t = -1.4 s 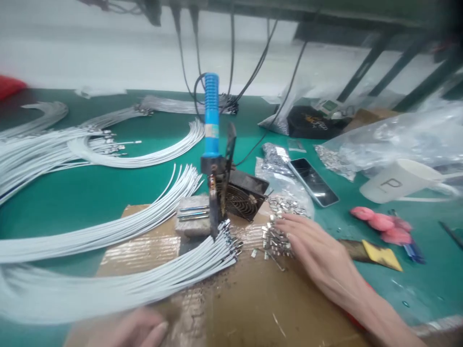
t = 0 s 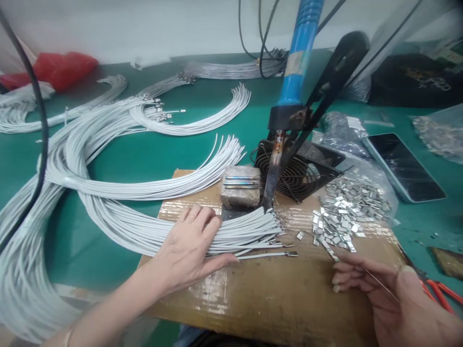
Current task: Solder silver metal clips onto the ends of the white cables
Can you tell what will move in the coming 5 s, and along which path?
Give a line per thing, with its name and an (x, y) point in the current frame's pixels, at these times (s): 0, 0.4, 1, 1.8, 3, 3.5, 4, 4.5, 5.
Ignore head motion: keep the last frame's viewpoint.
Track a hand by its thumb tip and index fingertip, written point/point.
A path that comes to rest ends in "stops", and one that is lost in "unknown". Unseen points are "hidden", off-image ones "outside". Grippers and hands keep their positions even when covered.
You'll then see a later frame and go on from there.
bundle of white cables: (141, 231) (142, 228) (148, 232) (156, 237) stops
small bunch of white cables with clips: (250, 255) (232, 253) (225, 264) (222, 289) (160, 332) (205, 265) (228, 304) (243, 269) (240, 281)
thin solder wire: hidden (385, 286) (382, 287) (376, 288) hidden hidden hidden (368, 282) (381, 289)
left hand: (236, 255)/(221, 228) (203, 258)/(209, 248) (198, 267)/(213, 262) (189, 288)/(206, 290) (164, 283)/(174, 267) (206, 273)/(202, 264) (221, 299)/(225, 316) (249, 272)/(255, 281) (256, 285)/(254, 297)

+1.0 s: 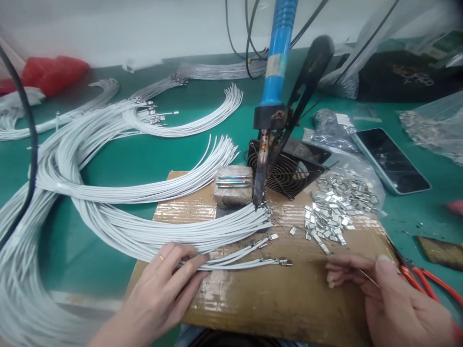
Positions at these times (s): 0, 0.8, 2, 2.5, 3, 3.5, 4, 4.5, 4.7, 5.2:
small bunch of white cables with clips: (221, 263) (218, 288) (156, 332) (200, 265) (223, 301) (237, 266) (234, 278) (229, 325) (225, 344) outside
thin solder wire: (369, 276) (364, 277) hidden hidden hidden (356, 273) (368, 278) (368, 279) (365, 280) (369, 284)
left hand: (194, 267)/(208, 261) (185, 288)/(202, 289) (160, 284)/(169, 268) (202, 272)/(197, 264) (216, 297)/(219, 313) (243, 269)/(249, 277) (248, 281)/(247, 293) (244, 326)/(236, 341) (239, 339)/outside outside

